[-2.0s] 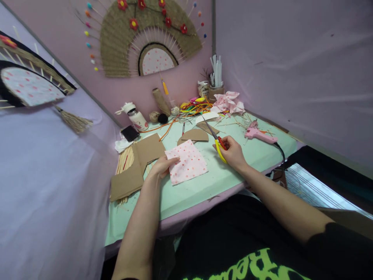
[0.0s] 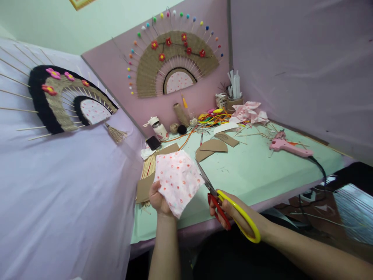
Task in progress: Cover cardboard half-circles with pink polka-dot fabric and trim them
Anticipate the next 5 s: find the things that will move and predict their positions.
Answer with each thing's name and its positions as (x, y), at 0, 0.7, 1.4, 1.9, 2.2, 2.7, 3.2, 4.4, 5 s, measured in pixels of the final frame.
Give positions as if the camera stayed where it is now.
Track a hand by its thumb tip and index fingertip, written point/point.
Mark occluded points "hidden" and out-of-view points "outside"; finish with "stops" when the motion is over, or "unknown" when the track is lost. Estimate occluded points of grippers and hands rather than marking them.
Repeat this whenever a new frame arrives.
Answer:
scissors with red and yellow handles: (216, 195) (216, 196) (217, 198) (218, 197) (216, 197) (217, 199) (217, 198) (227, 177) (233, 172)
square pink polka-dot fabric piece: (178, 181) (177, 182) (178, 185) (182, 191) (179, 191) (178, 195) (182, 198) (202, 175) (208, 168)
left hand: (160, 182)/(165, 165) (159, 184)/(164, 166) (160, 186)/(166, 168) (163, 189)/(169, 170) (157, 190)/(163, 171) (159, 193)/(164, 173) (166, 199)/(171, 175) (181, 168)/(185, 174) (186, 170)/(184, 175)
right hand: (223, 200)/(214, 209) (218, 202)/(220, 210) (229, 207)/(220, 212) (223, 208)/(222, 210) (217, 209)/(223, 211) (225, 209)/(222, 216) (218, 208)/(224, 213) (226, 176)/(230, 190) (235, 169)/(232, 185)

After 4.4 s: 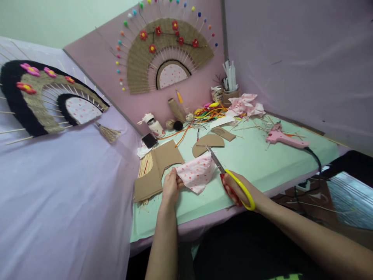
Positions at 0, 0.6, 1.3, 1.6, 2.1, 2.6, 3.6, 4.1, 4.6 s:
scissors with red and yellow handles: (224, 173) (229, 167) (225, 158) (221, 155) (238, 173) (252, 187) (262, 195) (250, 181) (243, 176)
square pink polka-dot fabric piece: (199, 171) (204, 164) (208, 152) (202, 155) (192, 149) (208, 174) (206, 173) stops
folded pink polka-dot fabric piece: (185, 173) (190, 170) (175, 175) stops
left hand: (177, 165)/(182, 171) (182, 167)/(181, 172) (187, 167)/(190, 169) (195, 166)/(201, 171) (190, 148)/(185, 141) (208, 194)/(202, 185) (229, 177)/(233, 179) stops
right hand: (222, 172)/(227, 185) (231, 164)/(228, 180) (233, 154)/(228, 176) (233, 148)/(222, 173) unknown

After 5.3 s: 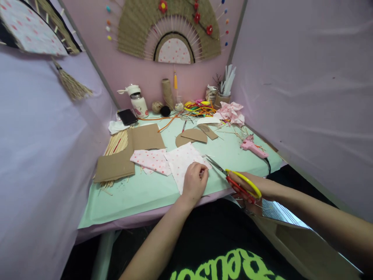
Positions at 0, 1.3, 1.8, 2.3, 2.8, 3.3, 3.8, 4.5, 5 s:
scissors with red and yellow handles: hidden (215, 168) (216, 167) (213, 164) (212, 164) (212, 163) (210, 162) stops

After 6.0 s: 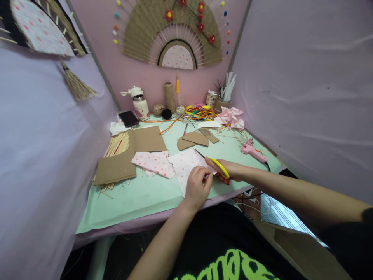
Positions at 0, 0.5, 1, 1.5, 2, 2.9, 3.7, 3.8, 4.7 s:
scissors with red and yellow handles: (210, 161) (210, 161) (210, 160) (210, 161) (211, 160) (210, 159) (247, 161) (245, 160) (279, 178)
square pink polka-dot fabric piece: (187, 167) (187, 167) (188, 167) (188, 168) (189, 167) (189, 167) (199, 170) (202, 175) (196, 168)
left hand: (211, 174)/(212, 177) (212, 174)/(213, 177) (213, 176)/(215, 178) (214, 176)/(216, 178) (214, 177)/(217, 179) (215, 178)/(217, 180) (211, 161)/(208, 157) (209, 154)/(205, 151) (228, 166)/(233, 164)
right hand: (202, 159)/(212, 174) (202, 163)/(212, 172) (202, 161)/(211, 173) (201, 162)/(214, 173) (202, 161)/(217, 173) (202, 161)/(215, 172) (244, 161)/(244, 173) (242, 163)/(242, 173) (281, 187)/(251, 185)

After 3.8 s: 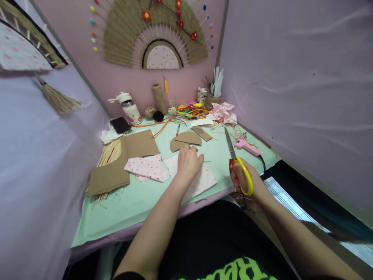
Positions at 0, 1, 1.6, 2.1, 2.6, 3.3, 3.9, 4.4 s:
scissors with red and yellow handles: (234, 158) (265, 176) (230, 173) (231, 174) (229, 175) (229, 177) (234, 182) (245, 205)
square pink polka-dot fabric piece: (195, 176) (189, 169) (193, 178) (200, 165) (200, 164) (194, 159) (193, 165) (192, 166)
left hand: (200, 154)/(197, 152) (220, 164)/(225, 162) (187, 159)/(187, 157) (191, 146)/(192, 141) (193, 138)/(195, 133) (185, 173)/(186, 174) (208, 188)/(209, 179) (215, 183)/(215, 177)
right hand: (232, 161)/(233, 171) (265, 185)/(240, 183) (228, 179)/(228, 185) (228, 179)/(227, 185) (226, 181)/(227, 187) (226, 181)/(227, 188) (236, 187)/(230, 191) (246, 207)/(249, 222)

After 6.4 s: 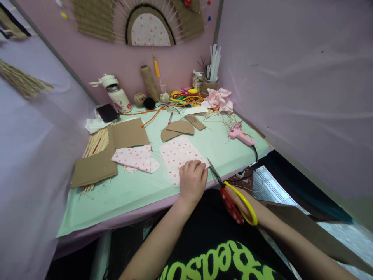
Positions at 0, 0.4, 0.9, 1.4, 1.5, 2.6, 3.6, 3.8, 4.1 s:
scissors with red and yellow handles: (224, 186) (224, 186) (225, 185) (224, 185) (224, 185) (221, 179) (215, 174) stops
right hand: (220, 184)/(224, 198) (221, 185)/(225, 198) (219, 187)/(228, 197) (225, 186)/(227, 199) (224, 185)/(226, 198) (217, 180)/(224, 191) (210, 173)/(220, 188) (210, 177)/(221, 186) (211, 174)/(222, 188)

